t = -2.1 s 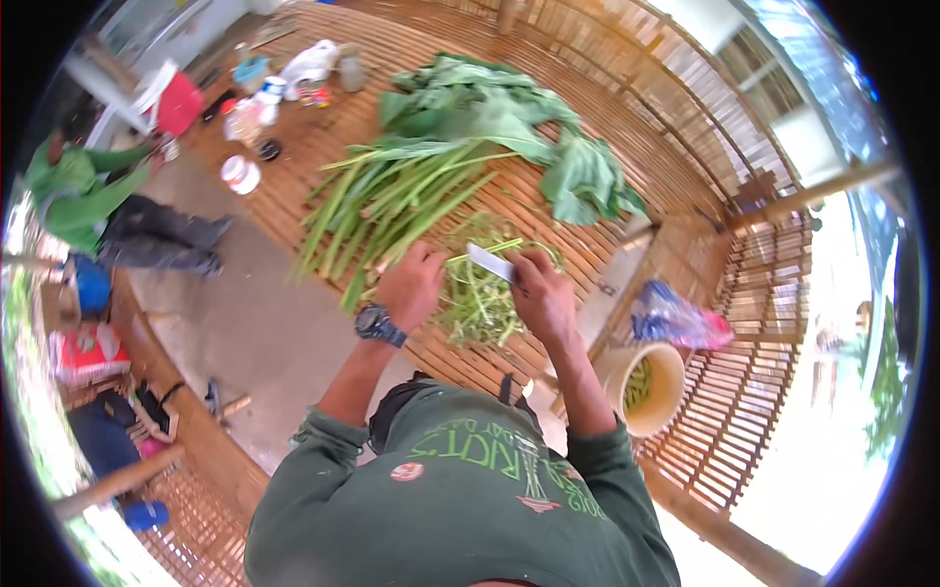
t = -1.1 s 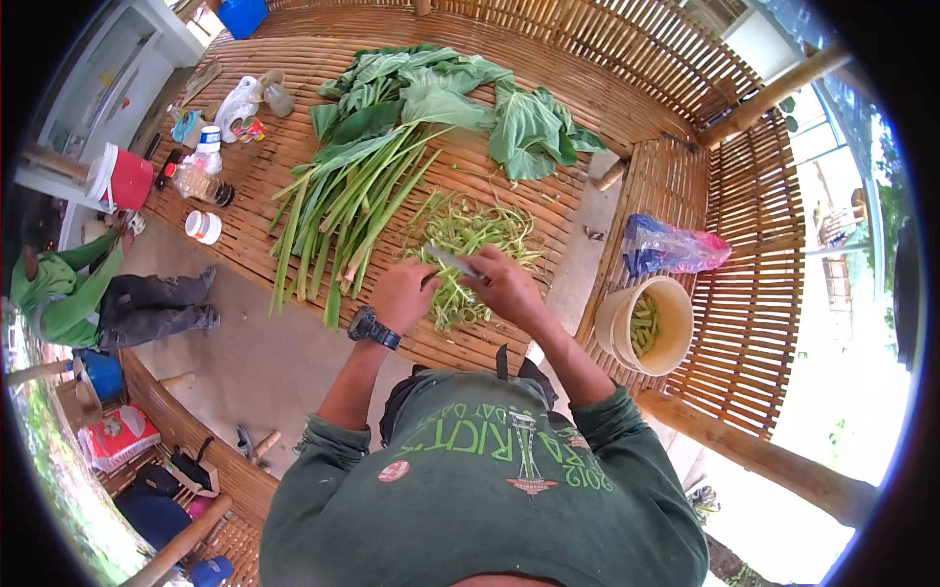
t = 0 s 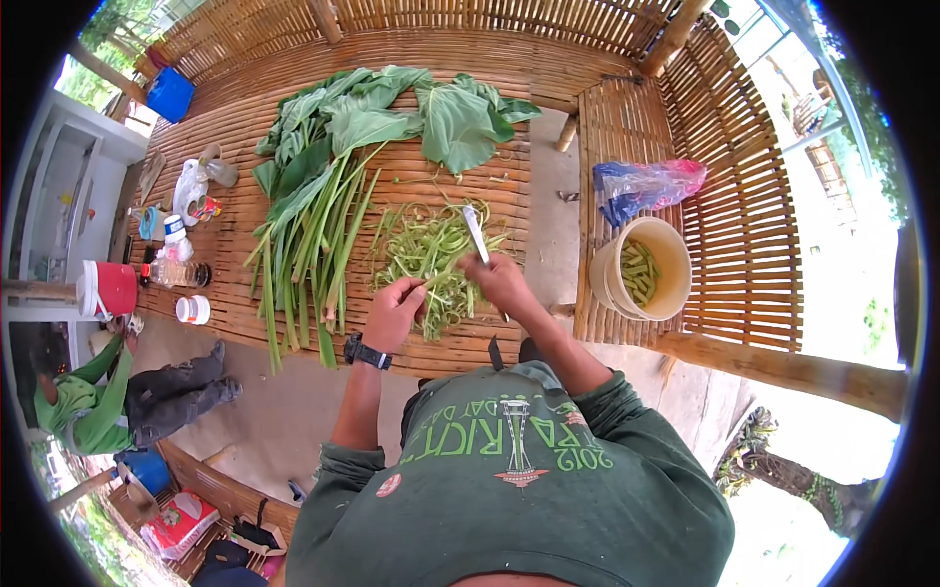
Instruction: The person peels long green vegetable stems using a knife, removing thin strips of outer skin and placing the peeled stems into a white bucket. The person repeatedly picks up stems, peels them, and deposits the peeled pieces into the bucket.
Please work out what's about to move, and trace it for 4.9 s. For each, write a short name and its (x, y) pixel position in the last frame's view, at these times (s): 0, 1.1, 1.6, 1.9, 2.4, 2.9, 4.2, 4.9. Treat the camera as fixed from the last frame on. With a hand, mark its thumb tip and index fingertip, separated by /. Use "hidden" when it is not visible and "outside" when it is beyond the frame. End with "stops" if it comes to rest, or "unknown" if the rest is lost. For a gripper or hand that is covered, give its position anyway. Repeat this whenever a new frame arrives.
kitchen knife with black handle: (480, 247) (715, 256) (644, 265) (593, 271) (502, 283) (417, 297) (427, 241) (435, 264)
short peeled green stem: (445, 277) (714, 242) hidden hidden hidden hidden hidden hidden
long thick green stem: hidden hidden hidden hidden (353, 237) (381, 250) (337, 285) (380, 230)
left hand: (420, 291)/(426, 293) (416, 284)/(413, 273) (356, 251)/(350, 241) (358, 222)/(355, 213) (345, 224)/(355, 225) (345, 229)/(369, 222) (389, 254)/(379, 251) (383, 263)/(392, 244)
right hand: (466, 263)/(465, 267) (703, 246)/(702, 250) (603, 294)/(608, 291) (552, 289)/(556, 282) (498, 292)/(500, 279) (435, 313)/(430, 294) (434, 251)/(428, 271) (425, 291)/(426, 284)

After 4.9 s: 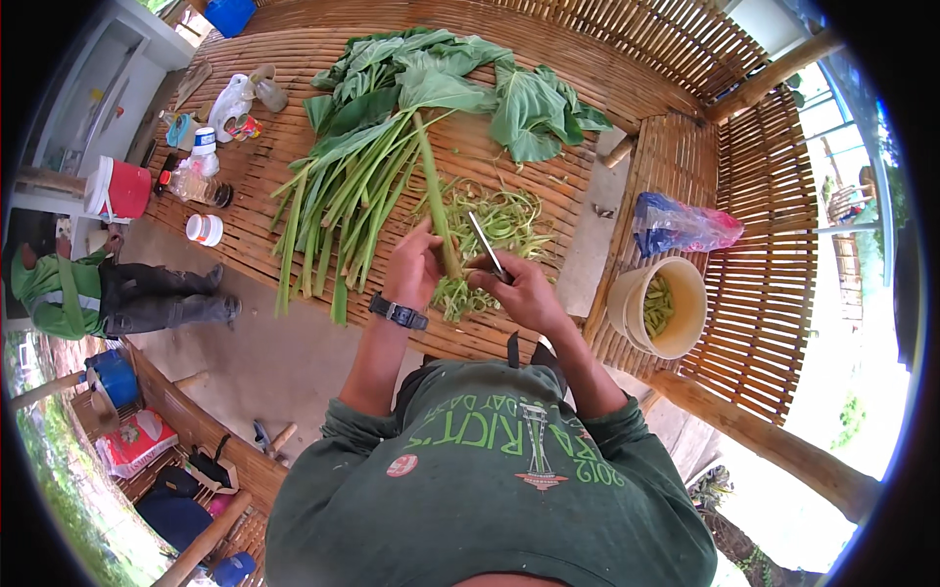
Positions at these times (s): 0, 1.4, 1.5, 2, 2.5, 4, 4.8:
kitchen knife with black handle: (489, 249) (430, 294) (431, 291) (423, 279) (605, 152) (418, 284) (724, 125)
long thick green stem: (436, 198) (424, 207) (426, 207) (421, 204) (426, 218) (418, 206) (430, 261)
left hand: (432, 233)/(444, 216) (413, 209)/(427, 226) (416, 210)/(430, 228) (414, 215)/(424, 226) (404, 239)/(411, 246) (411, 222)/(428, 235) (410, 282)/(418, 276)
right hand: (473, 274)/(473, 266) (439, 307)/(440, 263) (438, 306)/(439, 262) (440, 300)/(433, 264) (609, 168)/(590, 171) (438, 300)/(428, 268) (747, 126)/(716, 126)

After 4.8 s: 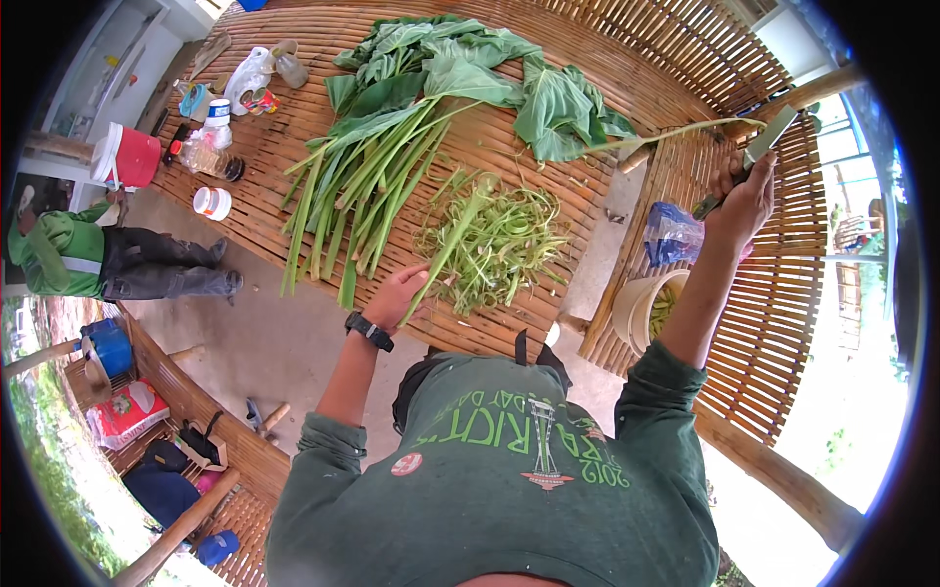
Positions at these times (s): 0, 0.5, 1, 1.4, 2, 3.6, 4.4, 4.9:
kitchen knife with black handle: (755, 153) (484, 216) (438, 281) (489, 226) (784, 172) (450, 290) (449, 287) (448, 259)
long thick green stem: (445, 252) (429, 191) (440, 193) (462, 189) (406, 246) (425, 206) (434, 205) (440, 208)
left hand: (423, 273)/(431, 266) (414, 219)/(427, 227) (429, 206)/(444, 224) (438, 217)/(451, 214) (379, 274)/(394, 254) (411, 218)/(426, 224) (415, 221)/(432, 231) (420, 226)/(434, 223)
right hand: (777, 156)/(747, 152) (508, 243)/(508, 214) (453, 298)/(450, 254) (505, 240)/(490, 239) (795, 168)/(776, 160) (464, 308)/(458, 275) (463, 305)/(458, 275) (462, 279)/(462, 248)

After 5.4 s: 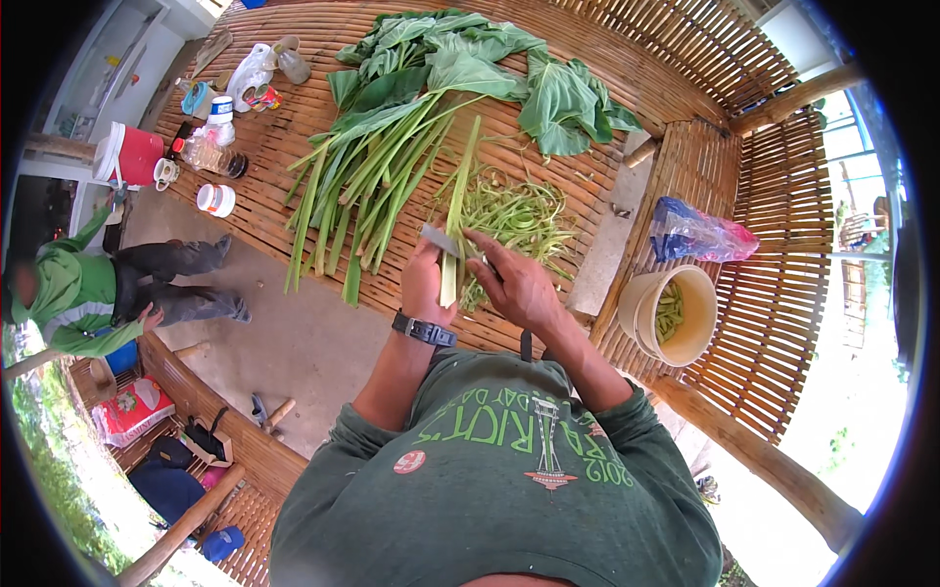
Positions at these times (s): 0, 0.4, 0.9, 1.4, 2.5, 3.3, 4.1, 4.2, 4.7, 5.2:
kitchen knife with black handle: (455, 247) (454, 256) (464, 222) (490, 183) (494, 179) (540, 226) (494, 212) (488, 220) (525, 217) (670, 240)
long thick green stem: (457, 210) (456, 209) (465, 212) (479, 226) (465, 261) (442, 225) (431, 255) (429, 256) (436, 255) (440, 249)
left hand: (434, 233)/(448, 214) (433, 230)/(446, 212) (442, 234)/(456, 222) (456, 248)/(471, 228) (468, 229)/(480, 209) (433, 245)/(437, 219) (451, 251)/(453, 230) stops
right hand: (473, 266)/(473, 231) (471, 275)/(470, 236) (478, 245)/(480, 209) (502, 207)/(508, 174) (510, 202)/(510, 167) (543, 234)/(558, 228) (513, 223)/(507, 207) (511, 228)/(505, 215) (515, 237)/(522, 228) (664, 224)/(658, 222)

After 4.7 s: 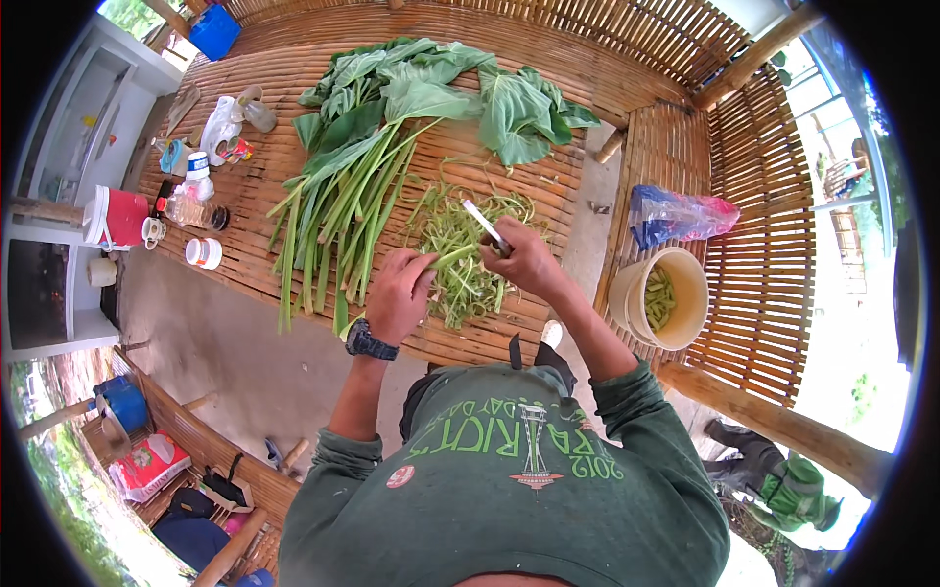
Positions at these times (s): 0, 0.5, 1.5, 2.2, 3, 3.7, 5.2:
kitchen knife with black handle: (489, 229) (637, 225) (510, 221) (505, 259) (463, 247) (457, 267) hidden
long thick green stem: (410, 279) (414, 273) (413, 269) (318, 224) (392, 244) (438, 260) hidden
left hand: (430, 273)/(432, 256) (430, 271)/(428, 253) (442, 264)/(443, 245) (284, 229)/(274, 214) (357, 232)/(362, 224) (427, 255)/(427, 248) (436, 219)/(428, 211)
right hand: (483, 250)/(488, 240) (628, 210)/(622, 210) (488, 243)/(488, 247) (510, 268)/(516, 260) (460, 267)/(464, 263) (460, 283)/(477, 278) (646, 326)/(647, 320)

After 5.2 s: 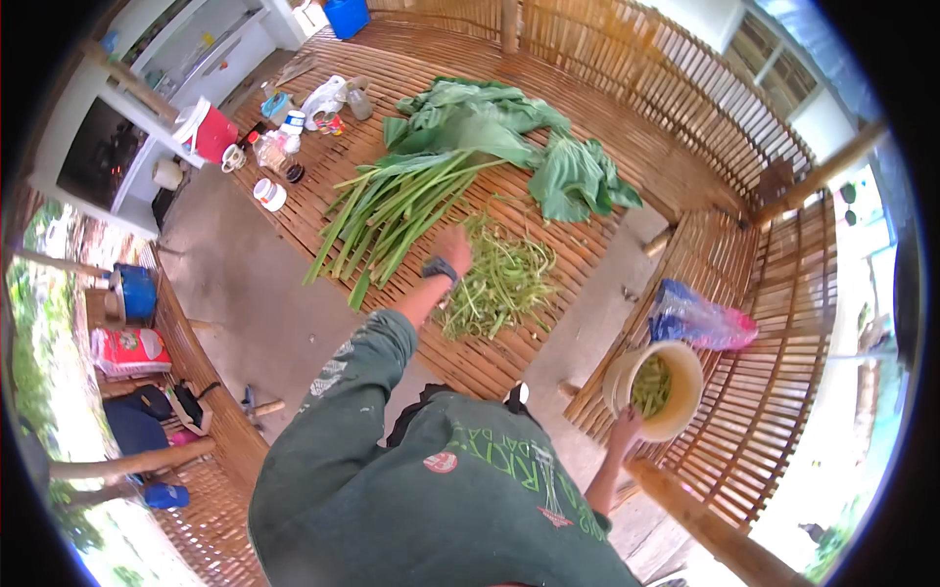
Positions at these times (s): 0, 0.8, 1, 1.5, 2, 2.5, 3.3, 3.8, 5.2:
kitchen knife with black handle: hidden hidden (520, 328) (529, 244) (650, 178) (497, 296) (438, 257) (499, 259) (492, 246)
long slender green stem: hidden (408, 181) (388, 211) (411, 228) (413, 156) (424, 214) (434, 218) (423, 255) (402, 242)
large green taro leaf: hidden (484, 119) (452, 138) (519, 184) (531, 152) (542, 176) stops
left hand: (468, 244)/(464, 235) (418, 180)/(416, 179) (366, 225)/(368, 214) (376, 243)/(379, 230) (380, 177)/(382, 163) (420, 209)/(428, 216) (429, 209)/(440, 216) (470, 258)/(474, 243) (455, 251)/(467, 236)
right hand: (625, 407)/(630, 402) (528, 344)/(533, 335) (509, 327)/(517, 317) (519, 253)/(516, 253) (578, 153)/(561, 146) (490, 309)/(493, 309) (440, 277)/(449, 247) (498, 266)/(492, 262) (479, 256)/(477, 257)

